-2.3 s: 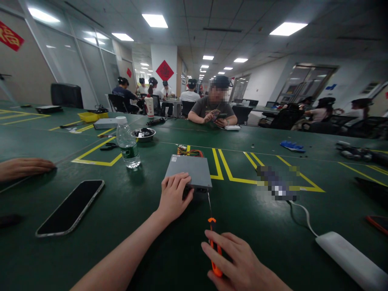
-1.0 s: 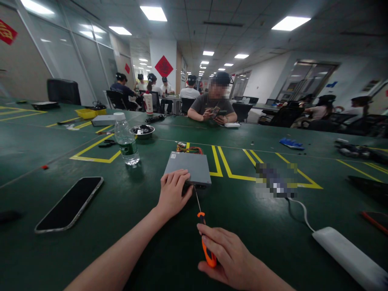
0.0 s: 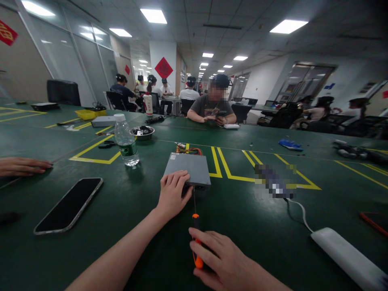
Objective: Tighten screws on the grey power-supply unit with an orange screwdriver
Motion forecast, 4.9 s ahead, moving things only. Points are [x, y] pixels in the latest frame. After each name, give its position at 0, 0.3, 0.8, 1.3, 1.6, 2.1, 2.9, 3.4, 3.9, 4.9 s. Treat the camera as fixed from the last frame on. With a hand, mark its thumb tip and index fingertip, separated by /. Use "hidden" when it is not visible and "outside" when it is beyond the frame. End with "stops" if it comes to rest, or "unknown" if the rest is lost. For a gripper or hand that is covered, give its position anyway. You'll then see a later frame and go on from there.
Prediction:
right hand: [199, 270]/[190, 248] [198, 267]/[193, 254] [198, 266]/[195, 256] [197, 266]/[192, 251] [195, 268]/[191, 248] [197, 269]/[191, 247] [201, 266]/[199, 247] [200, 270]/[196, 247] [199, 268]/[196, 251] [198, 266]/[196, 251]

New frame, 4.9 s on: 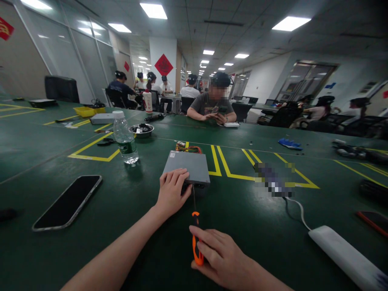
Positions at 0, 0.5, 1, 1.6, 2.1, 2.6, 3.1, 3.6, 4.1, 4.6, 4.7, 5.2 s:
orange and black screwdriver: [196, 224] [196, 223] [195, 224] [195, 224] [203, 225] [216, 225] [216, 224] [211, 225] stops
right hand: [196, 263]/[194, 248] [197, 265]/[193, 248] [196, 265]/[190, 246] [194, 266]/[187, 245] [208, 264]/[203, 244] [221, 262]/[215, 245] [222, 259]/[216, 244] [214, 263]/[207, 245] [209, 260]/[201, 247] [204, 265]/[203, 246] [205, 268]/[205, 246] [205, 269]/[202, 245]

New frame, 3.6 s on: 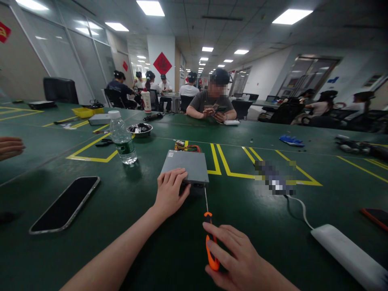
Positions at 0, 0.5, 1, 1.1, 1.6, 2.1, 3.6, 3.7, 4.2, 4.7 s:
right hand: [213, 265]/[205, 246] [207, 262]/[199, 249] [202, 267]/[201, 248] [203, 270]/[203, 247] [202, 272]/[200, 246] [202, 269]/[200, 247] [207, 273]/[206, 247] [207, 275]/[206, 246] [208, 270]/[204, 247] [212, 269]/[205, 246]

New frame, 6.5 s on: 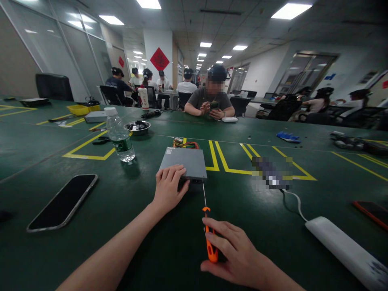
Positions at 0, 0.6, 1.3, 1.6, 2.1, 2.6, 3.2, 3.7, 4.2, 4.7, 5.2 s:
orange and black screwdriver: [208, 220] [205, 219] [198, 221] [197, 219] [194, 219] [190, 219] stops
right hand: [207, 263]/[204, 237] [206, 260]/[197, 240] [202, 255]/[200, 246] [202, 253]/[198, 240] [198, 259]/[191, 241] [191, 260]/[184, 241] [187, 257]/[183, 244] [194, 256]/[185, 239] [192, 257]/[185, 238] [190, 260]/[187, 241] [187, 259]/[186, 240]

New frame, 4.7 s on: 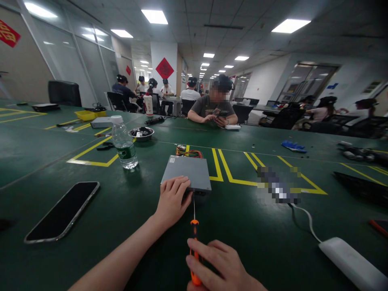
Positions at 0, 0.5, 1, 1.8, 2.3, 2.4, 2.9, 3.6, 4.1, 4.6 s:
right hand: [194, 288]/[191, 264] [191, 286]/[189, 262] [187, 281]/[189, 263] [190, 281]/[189, 264] [189, 283]/[188, 265] [190, 285]/[191, 265] [185, 284]/[188, 262] [183, 285]/[180, 257] [182, 283]/[178, 258] [184, 281]/[180, 260]

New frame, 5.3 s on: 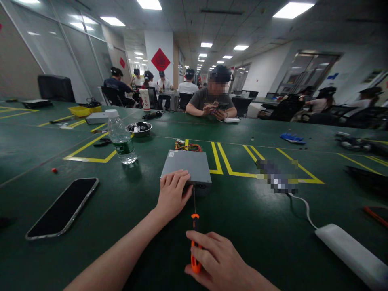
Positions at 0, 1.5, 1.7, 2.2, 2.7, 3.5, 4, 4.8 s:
right hand: [187, 268]/[189, 254] [190, 274]/[190, 252] [189, 270]/[185, 252] [189, 271]/[186, 249] [188, 272]/[185, 248] [189, 275]/[187, 247] [189, 272]/[186, 245] [189, 269]/[192, 247]

